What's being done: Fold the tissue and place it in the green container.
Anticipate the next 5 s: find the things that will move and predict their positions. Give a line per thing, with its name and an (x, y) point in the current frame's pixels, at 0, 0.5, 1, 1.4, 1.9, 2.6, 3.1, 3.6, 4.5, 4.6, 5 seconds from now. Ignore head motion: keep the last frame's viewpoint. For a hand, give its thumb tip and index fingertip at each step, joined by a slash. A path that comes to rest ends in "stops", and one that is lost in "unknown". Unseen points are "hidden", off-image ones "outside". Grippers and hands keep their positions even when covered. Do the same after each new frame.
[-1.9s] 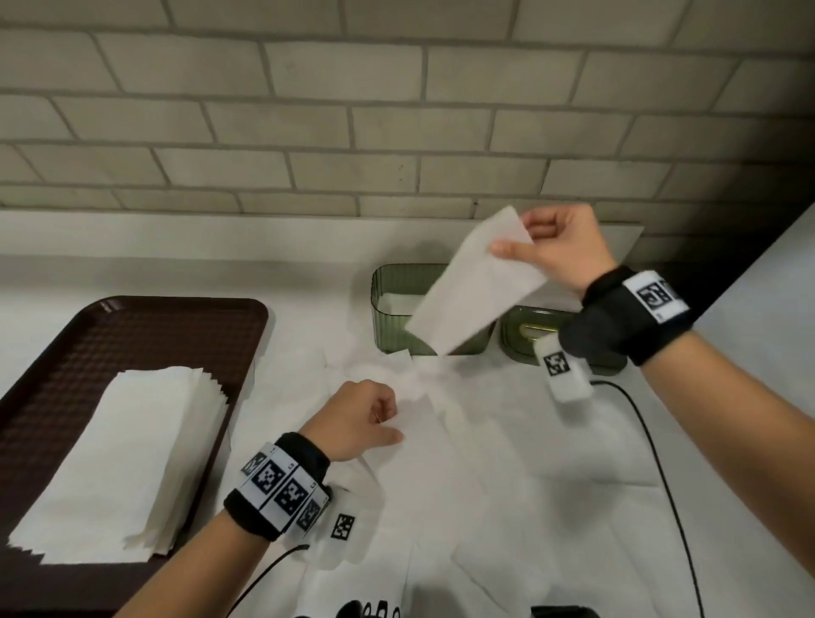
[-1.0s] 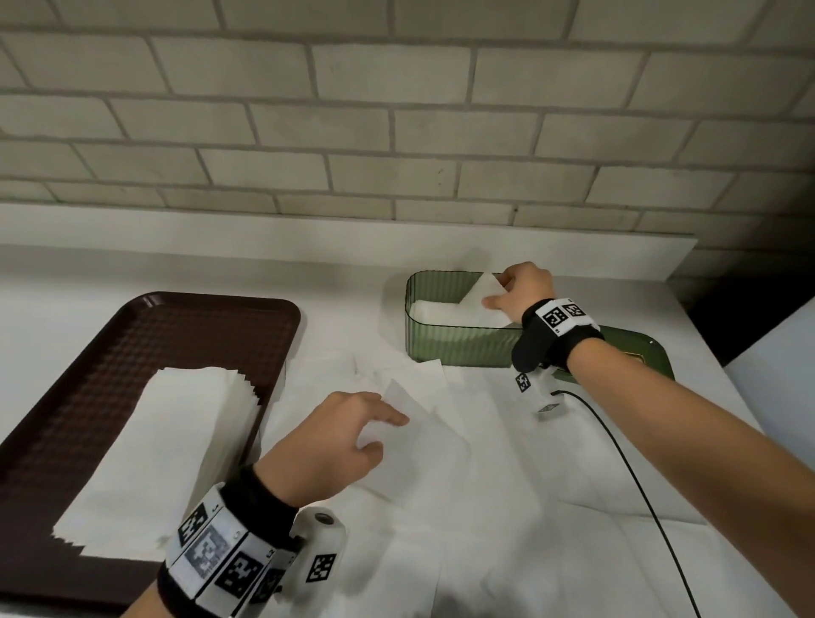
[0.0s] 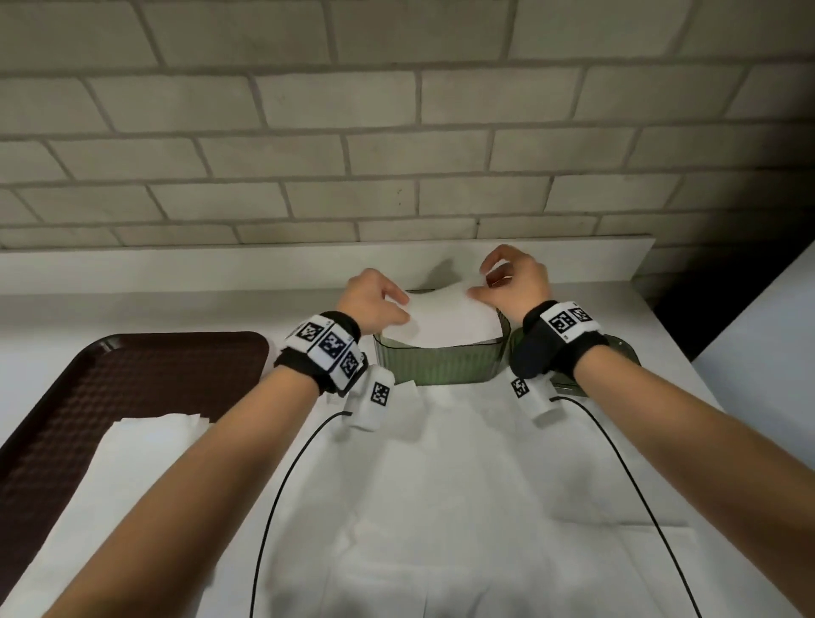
white folded tissue: (441, 319) (441, 333) (444, 332) (436, 336) (436, 336) (436, 336) (436, 336) (436, 336) hidden hidden hidden
white folded tissues: hidden hidden hidden hidden (386, 461) (420, 430) (424, 396) (421, 407) (432, 293) (433, 306) (437, 324)
left hand: (405, 314)/(407, 303) (408, 311)/(403, 319) (423, 337)/(411, 349) (369, 355)/(392, 372) (347, 469)/(311, 422) (328, 427)/(325, 412) (344, 378)/(391, 374) (400, 412)/(401, 384) (392, 290)/(391, 284) (394, 300)/(395, 294) (407, 308)/(410, 321)
right hand: (470, 291)/(483, 274) (470, 305)/(476, 302) (454, 319)/(487, 353) (486, 328)/(495, 356) (371, 461)/(379, 410) (427, 394)/(428, 385) (452, 383)/(464, 340) (438, 396)/(457, 361) (464, 283)/(462, 278) (470, 297)/(466, 297) (454, 299)/(471, 318)

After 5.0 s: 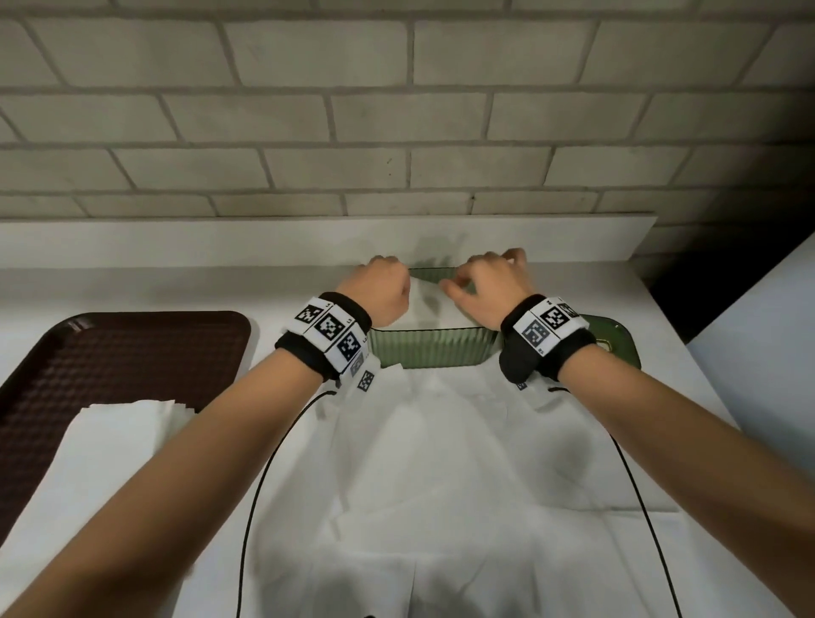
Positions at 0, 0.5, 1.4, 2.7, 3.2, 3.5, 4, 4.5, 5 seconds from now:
white folded tissues: (428, 306) (430, 313) (415, 334) (415, 334) (415, 334) hidden hidden hidden hidden
white folded tissue: hidden hidden (374, 444) (479, 318) (436, 243) (423, 299) (426, 317) (420, 322) (420, 322)
left hand: (396, 289)/(399, 301) (406, 305)/(404, 312) (330, 463)/(322, 453) (463, 383)/(440, 394) (369, 258)/(368, 225) (378, 283)/(386, 277) (408, 297)/(382, 309) (407, 290)/(383, 317) (380, 445)/(386, 434)
right hand: (446, 279)/(464, 299) (433, 287)/(460, 320) (383, 416)/(386, 410) (514, 295)/(532, 263) (495, 254)/(493, 246) (454, 282)/(472, 314) (436, 304)/(470, 340) (455, 299)/(471, 320) (449, 423)/(435, 393)

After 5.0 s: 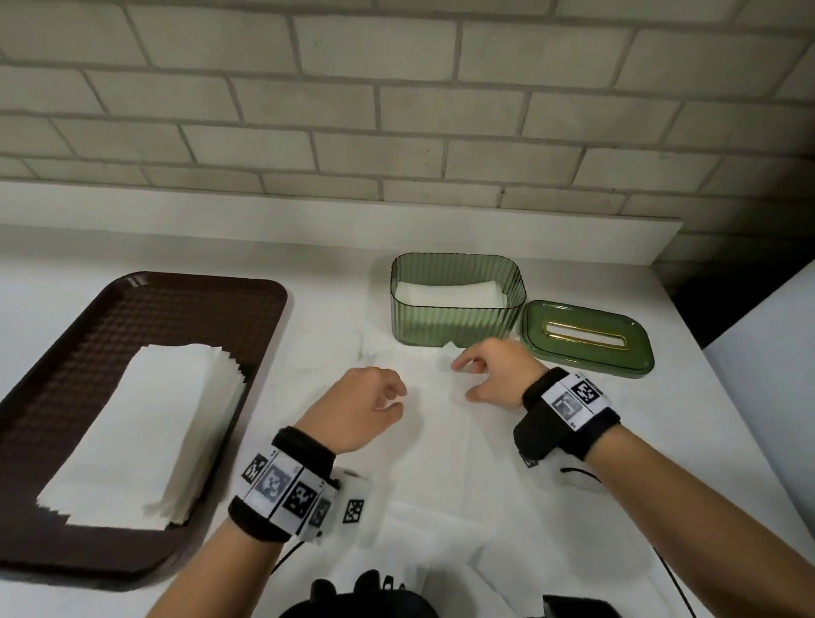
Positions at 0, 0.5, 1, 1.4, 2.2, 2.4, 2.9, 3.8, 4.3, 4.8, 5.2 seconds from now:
white tissue: (452, 414) (484, 342) (520, 355) (566, 354) (523, 310) (476, 324) (446, 270) (449, 295) stops
white folded tissue: hidden (417, 470) (418, 437) (418, 439) (418, 439) (418, 439) (418, 439) (418, 439) (419, 431) (415, 433) (392, 411)
white folded tissue: hidden hidden hidden hidden hidden hidden hidden (479, 417) (504, 399) (503, 389) (496, 387)
left hand: (401, 405)/(406, 397) (430, 380)/(410, 355) (416, 405)/(411, 383) (409, 371)/(384, 335) (457, 318)/(467, 300) (419, 314)/(432, 299) (405, 252)/(408, 239) (433, 356)/(404, 355) (424, 429)/(392, 388) (415, 429)/(396, 370) (393, 384)/(404, 365)
right hand: (465, 395)/(453, 368) (521, 300)/(525, 290) (562, 320)/(578, 313) (583, 316)/(591, 313) (603, 305)/(597, 288) (579, 296)/(561, 300) (495, 271)/(510, 241) (457, 376)/(492, 377) (502, 379)/(506, 368) (505, 381)/(500, 342) (521, 379)/(519, 309)

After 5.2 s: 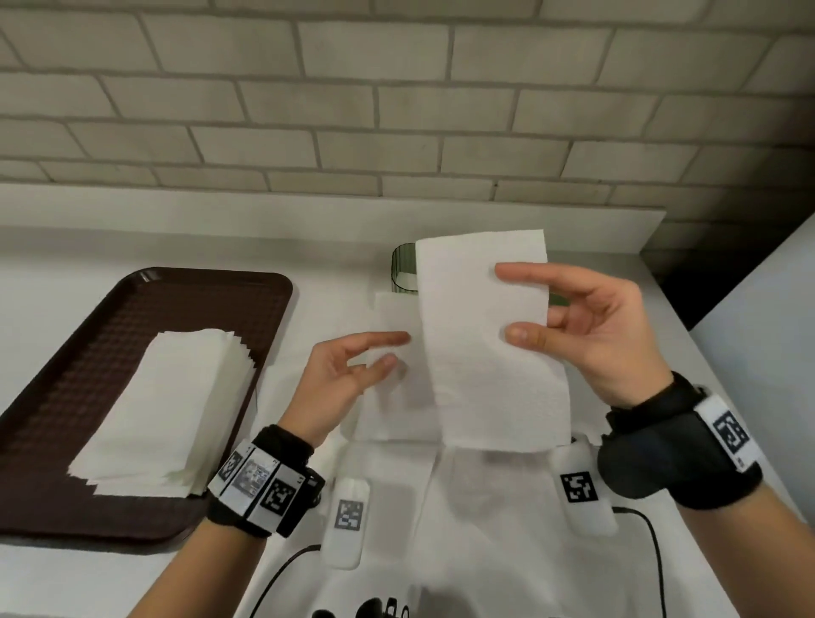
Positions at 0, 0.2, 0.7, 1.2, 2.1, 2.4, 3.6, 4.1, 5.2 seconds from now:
white folded tissue: (490, 342) (457, 365) (437, 363) (447, 320) (451, 281) (450, 282) (451, 281) (451, 281) hidden
white folded tissue: hidden hidden hidden hidden hidden hidden (477, 365) (476, 359) (457, 249)
left hand: (397, 355)/(407, 337) (357, 306)/(412, 330) (415, 361)/(416, 325) (419, 341)/(416, 300) (415, 289)/(418, 275) (419, 283)/(419, 284) (478, 410)/(454, 394) (458, 398)/(456, 394) (420, 246)/(415, 238)
right hand: (512, 335)/(509, 274) (470, 353)/(466, 294) (452, 349)/(465, 289) (482, 297)/(492, 259) (481, 276)/(489, 278) (454, 267)/(484, 294) (491, 361)/(489, 363) (491, 371)/(476, 361) (481, 242)/(483, 237)

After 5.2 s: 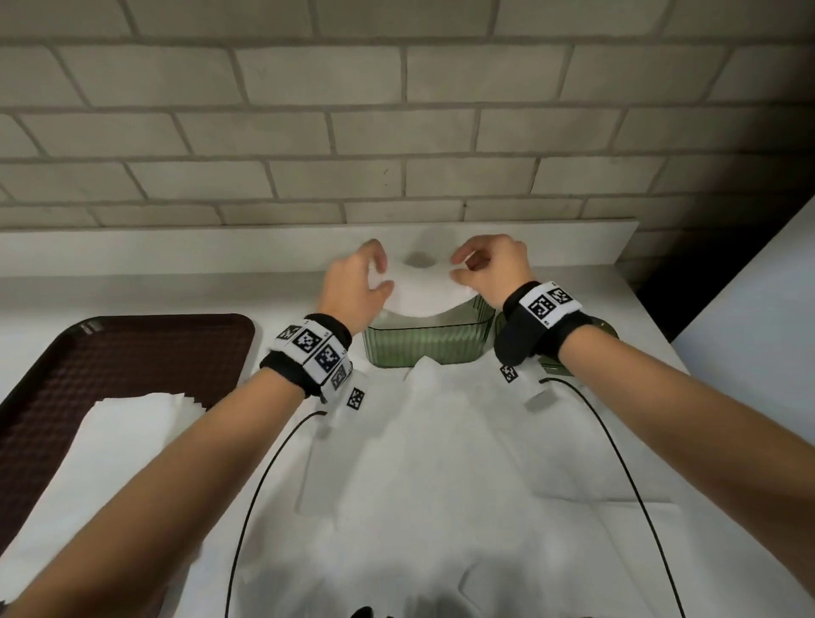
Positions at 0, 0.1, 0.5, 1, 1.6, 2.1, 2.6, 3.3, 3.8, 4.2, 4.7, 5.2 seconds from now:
white folded tissue: (424, 289) (423, 303) (426, 315) (423, 316) stops
white folded tissues: hidden hidden hidden hidden hidden hidden (380, 421) (404, 399) (418, 388) (424, 407) (423, 407) (423, 392)
left hand: (387, 282)/(381, 273) (388, 302)/(388, 302) (407, 308)/(374, 322) (408, 309)/(379, 340) (352, 475)/(339, 439) (338, 460)/(355, 419) (350, 449)/(323, 385) (375, 402)/(351, 355) (393, 397)/(376, 350) (395, 420)/(390, 401) (400, 403)/(384, 384) (430, 396)/(414, 394)
right hand: (451, 272)/(453, 267) (453, 280)/(450, 281) (437, 302)/(457, 313) (433, 300)/(472, 338) (461, 481)/(460, 448) (463, 511)/(456, 474) (414, 407)/(402, 387) (441, 428)/(428, 403) (451, 379)/(449, 367) (449, 406)/(443, 390) (459, 399)/(460, 366) (437, 378)/(441, 340)

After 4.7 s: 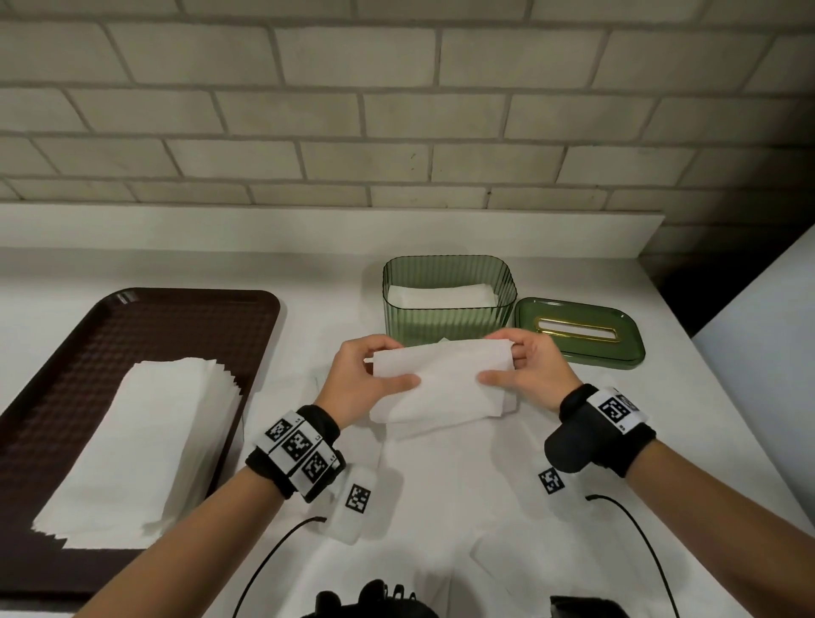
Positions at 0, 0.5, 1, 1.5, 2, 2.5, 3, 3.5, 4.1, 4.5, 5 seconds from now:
white folded tissues: (443, 384) (446, 366) (428, 363) (445, 334) (440, 358) (456, 336) (451, 368) (462, 378) (463, 394) (457, 422) (480, 254)
left hand: (421, 378)/(406, 359) (453, 371)/(436, 369) (430, 313)/(418, 305) (442, 331)/(417, 297) (455, 335)/(442, 324) (406, 339)/(390, 320) (434, 376)/(435, 364) (433, 360)/(424, 347) (433, 388)/(433, 355) (413, 382)/(419, 390) (413, 422)/(418, 403)
right hand: (478, 379)/(481, 346) (461, 353)/(466, 316) (439, 346)/(436, 323) (461, 369)/(459, 338) (442, 385)/(445, 337) (494, 345)/(501, 314) (477, 387)/(470, 359) (483, 358)/(511, 317) (484, 374)/(485, 345) (492, 414)/(501, 402) (502, 232)/(515, 202)

